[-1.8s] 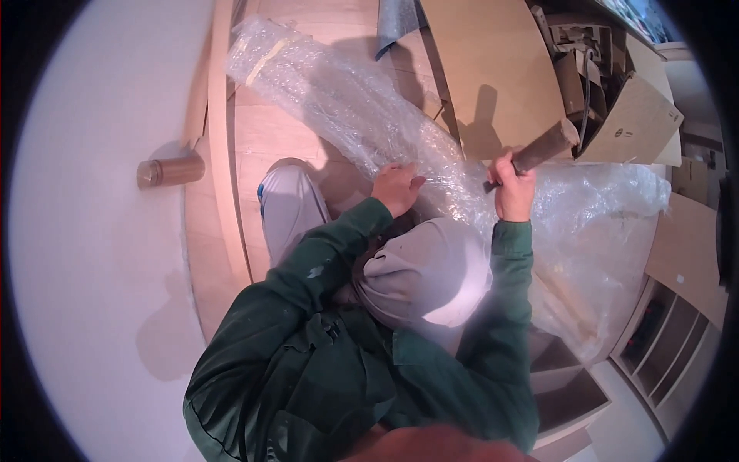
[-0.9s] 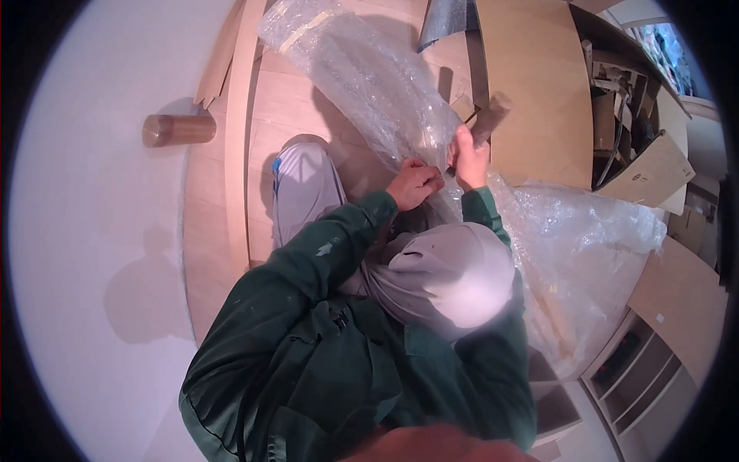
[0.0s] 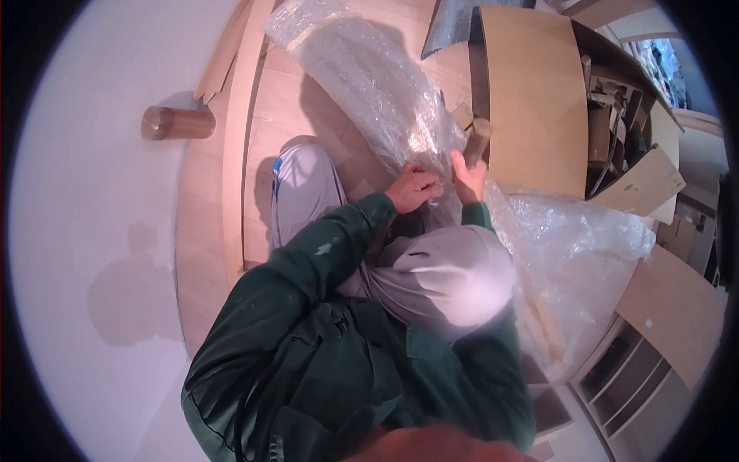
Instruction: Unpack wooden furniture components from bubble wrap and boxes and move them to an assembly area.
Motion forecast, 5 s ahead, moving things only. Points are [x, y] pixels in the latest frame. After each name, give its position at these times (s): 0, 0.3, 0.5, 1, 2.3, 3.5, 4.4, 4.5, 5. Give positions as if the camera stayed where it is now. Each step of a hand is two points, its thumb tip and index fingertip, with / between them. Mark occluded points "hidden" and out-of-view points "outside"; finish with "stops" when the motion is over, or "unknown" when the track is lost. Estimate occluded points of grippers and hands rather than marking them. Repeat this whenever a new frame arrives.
wooden-handled chisel: [473, 149] [492, 152] [508, 158] [513, 179] [532, 232] [505, 218] [556, 222] [532, 214] [521, 217]
long bubble-wrapped bundle of wooden parts: [436, 164] [443, 175] [448, 177] [451, 182] [471, 201] [473, 199] [474, 208] stops
left hand: [439, 189]/[435, 188] [442, 195]/[438, 195] [440, 193]/[435, 193] [436, 198]/[431, 196] [463, 179]/[464, 150] [483, 233]/[474, 210] [471, 230]/[461, 233] [471, 230]/[461, 231] [464, 236]/[454, 235]
right hand: [458, 148]/[457, 163] [472, 150]/[470, 161] [489, 153]/[483, 166] [501, 168]/[491, 185] [520, 226]/[520, 234] [498, 222]/[506, 219] [533, 206]/[529, 218] [511, 204]/[511, 214] [500, 211]/[501, 220]

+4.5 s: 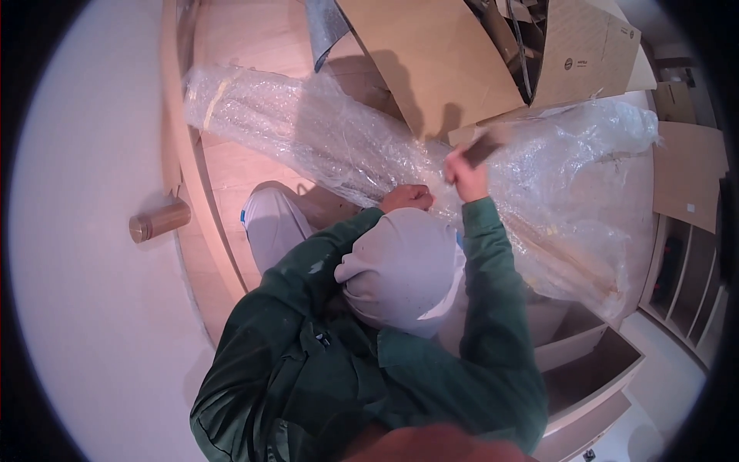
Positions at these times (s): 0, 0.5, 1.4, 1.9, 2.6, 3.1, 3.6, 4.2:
wooden-handled chisel: [476, 154] [469, 162] [480, 174] [479, 158] [497, 170] [497, 170] [488, 163] [479, 156]
long bubble-wrapped bundle of wooden parts: [430, 178] [429, 178] [427, 174] [407, 171] [400, 162] [374, 164] [381, 160] [410, 168]
left hand: [433, 201]/[426, 206] [428, 209]/[419, 214] [423, 224]/[428, 217] [408, 237]/[415, 227] [331, 185]/[334, 161] [324, 194]/[327, 187] [309, 209]/[307, 207] [267, 116]/[225, 115]
right hand: [450, 155]/[456, 166] [447, 168]/[453, 176] [460, 172]/[463, 181] [478, 168]/[488, 163] [427, 110]/[426, 102] [360, 133]/[341, 121] [399, 99]/[399, 98] [492, 167]/[495, 158]

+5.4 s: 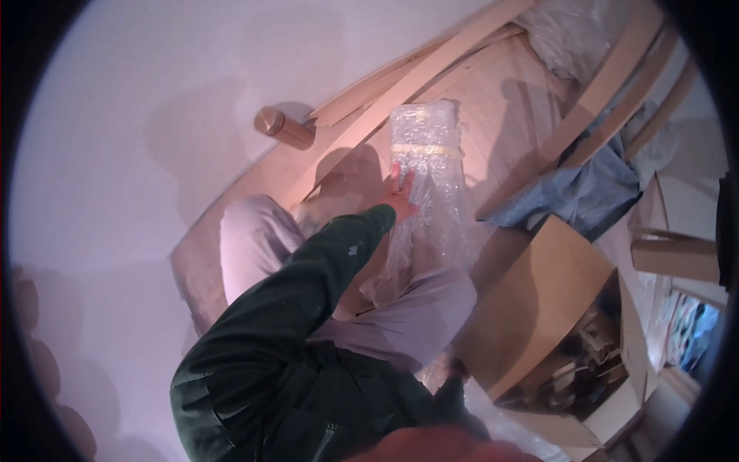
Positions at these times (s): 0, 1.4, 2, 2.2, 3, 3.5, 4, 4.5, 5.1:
wooden-handled chisel: hidden [466, 144] [455, 85] [460, 102] [457, 144] [455, 140] [479, 172] [488, 168] [499, 164]
long bubble-wrapped bundle of wooden parts: [430, 248] [414, 238] [419, 226] [419, 224] [404, 227] [400, 226] [406, 222] [418, 222] [408, 193]
left hand: [415, 208]/[410, 169] [424, 164]/[424, 134] [427, 163]/[428, 140] [422, 164]/[425, 141] [419, 164]/[425, 141] [419, 164]/[424, 139] [428, 174]/[421, 139] [425, 170]/[424, 144] [435, 152]/[431, 152]
right hand: [447, 357]/[461, 349] [443, 156]/[448, 157] [438, 110]/[447, 114] [440, 126]/[449, 129] [443, 176]/[452, 179] [439, 168]/[446, 174] [467, 184]/[480, 179] [489, 155]/[495, 154] [464, 141]/[468, 136]

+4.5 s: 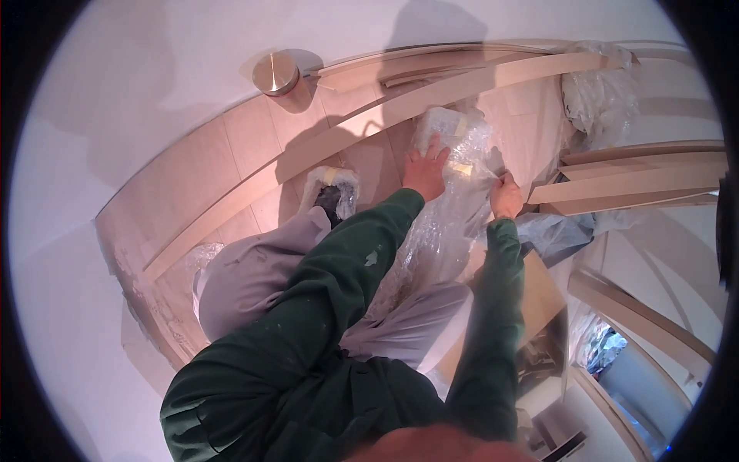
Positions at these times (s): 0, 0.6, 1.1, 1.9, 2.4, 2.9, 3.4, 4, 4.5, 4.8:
long bubble-wrapped bundle of wooden parts: [436, 248] [445, 217] [459, 210] [460, 195] [442, 242] [437, 256] stops
long light wooden plank: [352, 129] [352, 129] [352, 129] [352, 129] [426, 98] [443, 90] [415, 85] [378, 80] [524, 87] [524, 87]
left hand: [438, 178]/[444, 149] [453, 162]/[446, 158] [440, 156]/[434, 150] [463, 136]/[470, 119] [457, 124]/[456, 118] [418, 105]/[414, 87] [314, 155]/[314, 109] [306, 116]/[322, 79] [393, 135]/[420, 111] [438, 119]/[433, 100]
right hand: [498, 179]/[502, 179] [481, 158]/[486, 154] [506, 164]/[513, 158] [492, 145]/[499, 147] [431, 181]/[456, 174] [434, 184]/[459, 178] unknown

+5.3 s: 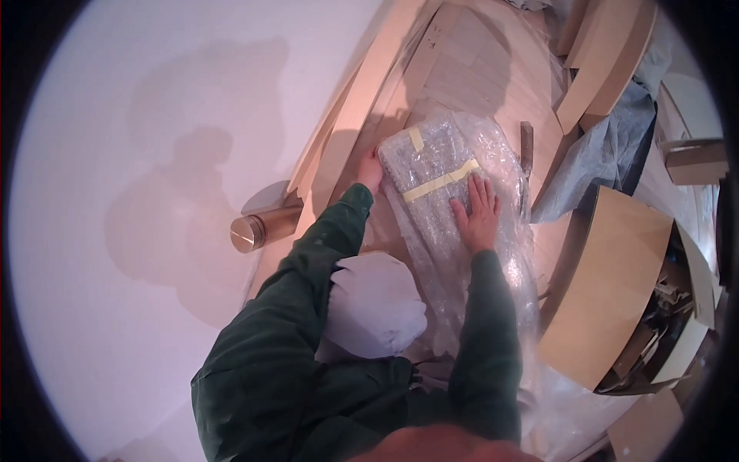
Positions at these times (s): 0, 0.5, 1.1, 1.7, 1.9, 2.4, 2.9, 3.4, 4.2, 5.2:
long bubble-wrapped bundle of wooden parts: [456, 289] [485, 321] [504, 380] [503, 378] [518, 403] [509, 387] [504, 385] [506, 386] [483, 330] [464, 298]
left hand: [381, 147]/[386, 143] [383, 156]/[382, 136] [446, 172]/[442, 159] [421, 209]/[431, 195] [453, 235]/[467, 220] [473, 316]/[503, 315] [468, 314]/[494, 309] [463, 253]/[475, 233] [453, 278]/[476, 272] [453, 250]/[450, 239]
right hand: [455, 201]/[474, 176] [498, 321]/[510, 303] [505, 338]/[510, 338] [511, 363]/[517, 360] [515, 384]/[514, 390] [496, 386]/[496, 390] [484, 392]/[479, 398] [494, 375]/[501, 376] [458, 355]/[461, 353] [518, 197]/[525, 195]

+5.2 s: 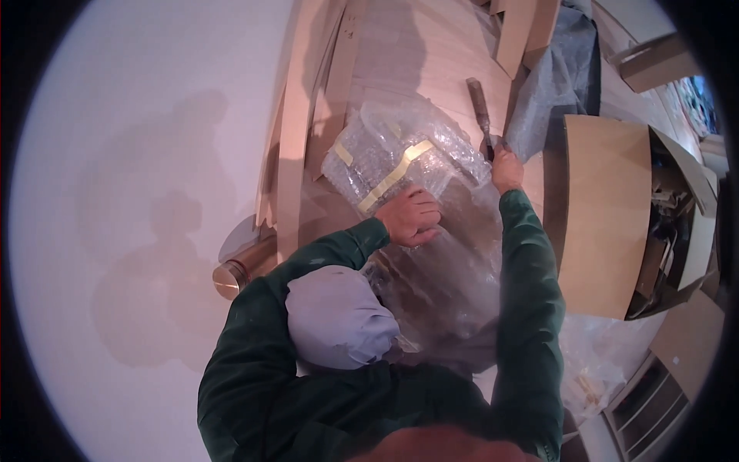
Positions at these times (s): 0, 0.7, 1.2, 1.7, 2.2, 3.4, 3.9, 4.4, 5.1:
wooden-handled chisel: [482, 115] [518, 132] [495, 122] [462, 135] [458, 132] [465, 118] [436, 120] [510, 128] [491, 151]
long bubble-wrapped bundle of wooden parts: [462, 277] [473, 279] [465, 277] [457, 277] [451, 279] [448, 294] [431, 294] [449, 272] [470, 271]
left hand: [437, 232]/[431, 222] [448, 220]/[440, 211] [439, 219]/[430, 217] [439, 220]/[427, 220] [436, 221]/[420, 223] [426, 253]/[406, 253] [429, 276]/[411, 269] [404, 183]/[405, 160] [376, 131]/[373, 125]
right hand: [486, 158]/[493, 154] [481, 148]/[480, 147] [459, 151]/[462, 151] [450, 163]/[453, 160] [440, 163]/[448, 160] [434, 152]/[433, 153] [410, 144]/[411, 146] [489, 150]/[498, 151] [351, 204]/[368, 202]

